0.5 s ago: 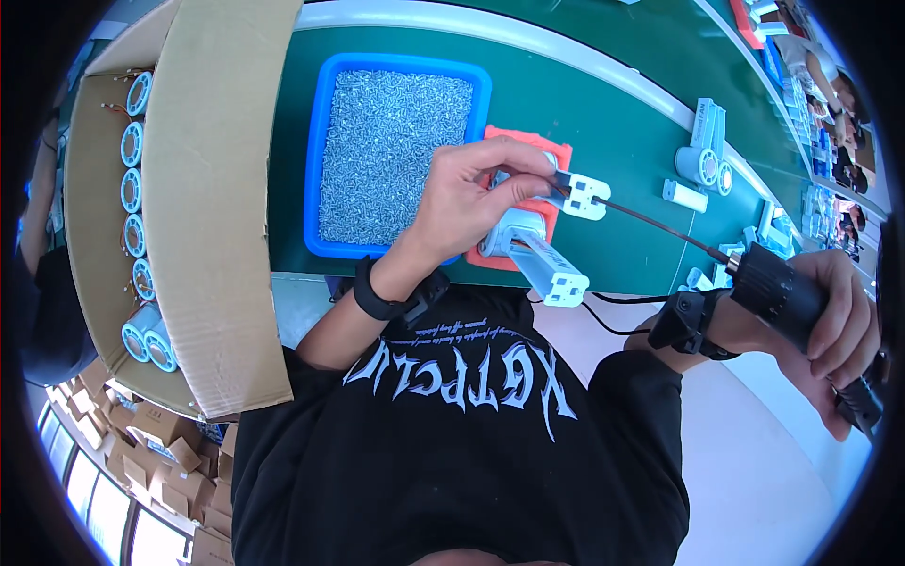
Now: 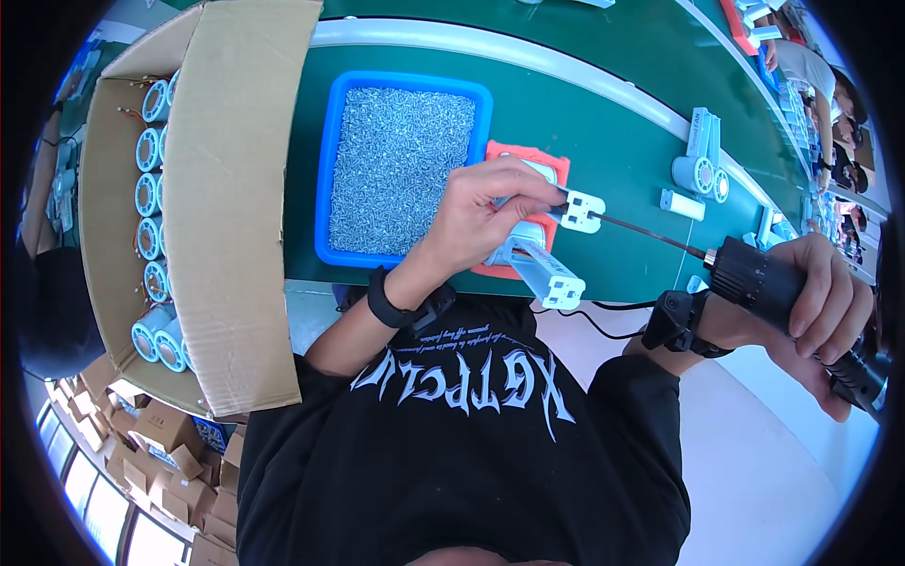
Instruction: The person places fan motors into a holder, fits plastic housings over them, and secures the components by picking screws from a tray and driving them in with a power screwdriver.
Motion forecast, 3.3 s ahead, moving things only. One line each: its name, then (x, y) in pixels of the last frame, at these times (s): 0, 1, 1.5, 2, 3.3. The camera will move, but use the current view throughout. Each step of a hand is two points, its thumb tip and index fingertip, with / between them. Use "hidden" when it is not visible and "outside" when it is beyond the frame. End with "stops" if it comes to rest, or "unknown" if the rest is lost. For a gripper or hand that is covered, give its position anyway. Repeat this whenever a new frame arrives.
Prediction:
black power screwdriver: (771, 291) (723, 290) (716, 286) (729, 242) (750, 273)
light blue plastic fan housing: (561, 207) (563, 199) (563, 199) (569, 196) (548, 191)
left hand: (534, 198)/(554, 194) (450, 205)/(443, 205) (517, 191)/(522, 182) (522, 192)/(530, 175) (500, 189)/(509, 171)
right hand: (833, 427)/(855, 358) (763, 473)/(832, 362) (763, 473)/(828, 371) (811, 417)/(841, 294) (812, 452)/(852, 360)

